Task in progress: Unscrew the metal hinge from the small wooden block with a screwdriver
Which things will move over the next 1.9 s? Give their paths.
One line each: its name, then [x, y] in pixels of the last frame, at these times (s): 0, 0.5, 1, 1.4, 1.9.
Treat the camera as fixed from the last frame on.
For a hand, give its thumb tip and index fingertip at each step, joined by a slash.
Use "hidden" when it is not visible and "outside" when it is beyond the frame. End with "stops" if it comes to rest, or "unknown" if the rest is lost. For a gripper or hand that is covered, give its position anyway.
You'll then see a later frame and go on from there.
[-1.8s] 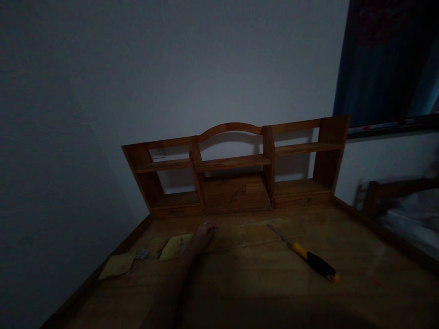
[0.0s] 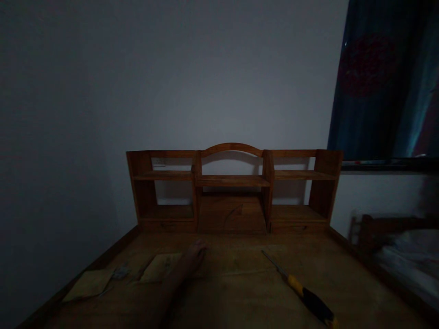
screwdriver with black and yellow handle: [300, 289] [300, 289] [298, 286] [296, 284] [320, 283]
long light wooden plank: [213, 261] [213, 261] [213, 261] [213, 262] [226, 254]
left hand: [203, 249]/[208, 250] [204, 249]/[209, 249] [210, 251]/[211, 246] [221, 276]/[221, 246] [232, 268]/[231, 234]

